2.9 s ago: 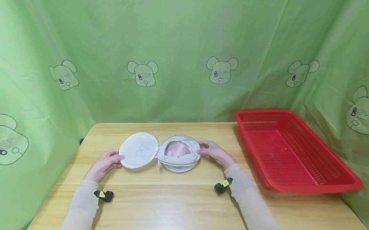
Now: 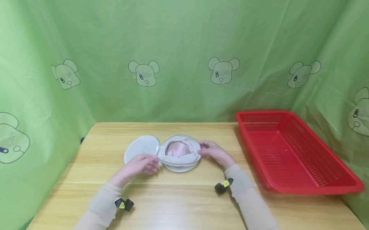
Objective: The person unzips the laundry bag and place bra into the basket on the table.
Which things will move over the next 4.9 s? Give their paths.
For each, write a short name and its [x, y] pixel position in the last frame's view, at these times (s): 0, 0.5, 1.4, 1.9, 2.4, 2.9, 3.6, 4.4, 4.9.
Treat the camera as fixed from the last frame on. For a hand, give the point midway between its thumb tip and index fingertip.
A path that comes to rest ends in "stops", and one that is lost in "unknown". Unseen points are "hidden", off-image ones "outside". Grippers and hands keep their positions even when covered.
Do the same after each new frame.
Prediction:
left hand: [167, 159] [172, 160] [176, 160] stops
right hand: [206, 148] [206, 148] [206, 148] [206, 144] [209, 131] [194, 130] [184, 144] [183, 148] [184, 149]

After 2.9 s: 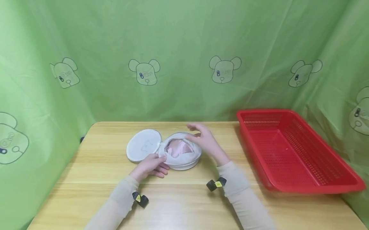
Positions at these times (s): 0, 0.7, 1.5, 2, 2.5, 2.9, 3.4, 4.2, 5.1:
right hand: [195, 130] [185, 144] [184, 147] [185, 148] [186, 148] [187, 149] stops

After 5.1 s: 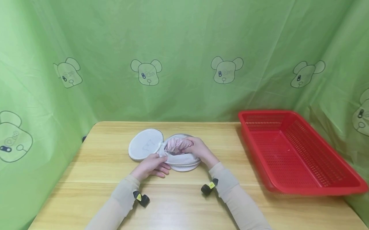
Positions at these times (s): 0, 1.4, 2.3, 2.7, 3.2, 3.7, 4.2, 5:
pink satin bra: [180, 144] [182, 138] [185, 136] [186, 135] [188, 132] [190, 130] [189, 127] [189, 123]
right hand: [190, 147] [193, 140] [193, 137] [194, 135] [196, 132] [197, 130] [197, 128] [197, 124]

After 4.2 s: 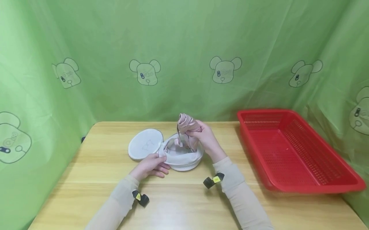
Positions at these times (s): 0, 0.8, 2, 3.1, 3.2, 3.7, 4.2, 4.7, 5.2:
pink satin bra: [189, 127] [188, 123] [189, 116] [192, 109] [192, 108] [194, 105] [195, 102] [194, 96] [195, 92]
right hand: [196, 128] [196, 124] [197, 118] [200, 111] [200, 110] [202, 107] [204, 104] [202, 99] [202, 94]

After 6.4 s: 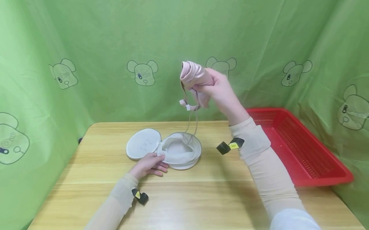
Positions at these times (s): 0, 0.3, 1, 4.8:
pink satin bra: [196, 79] [200, 76] [215, 71] hidden
right hand: [203, 82] [206, 80] [220, 74] unknown

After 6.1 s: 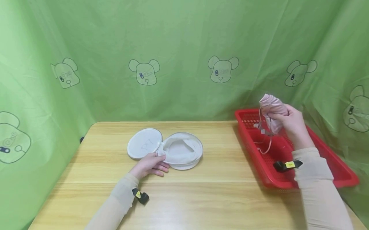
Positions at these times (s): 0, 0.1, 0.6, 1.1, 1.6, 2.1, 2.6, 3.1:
pink satin bra: [273, 110] [271, 111] [266, 116] [263, 123] [259, 129] [258, 134] [258, 135] [259, 137]
right hand: [278, 111] [277, 112] [270, 118] [269, 124] [266, 130] [265, 133] [268, 131] [268, 131]

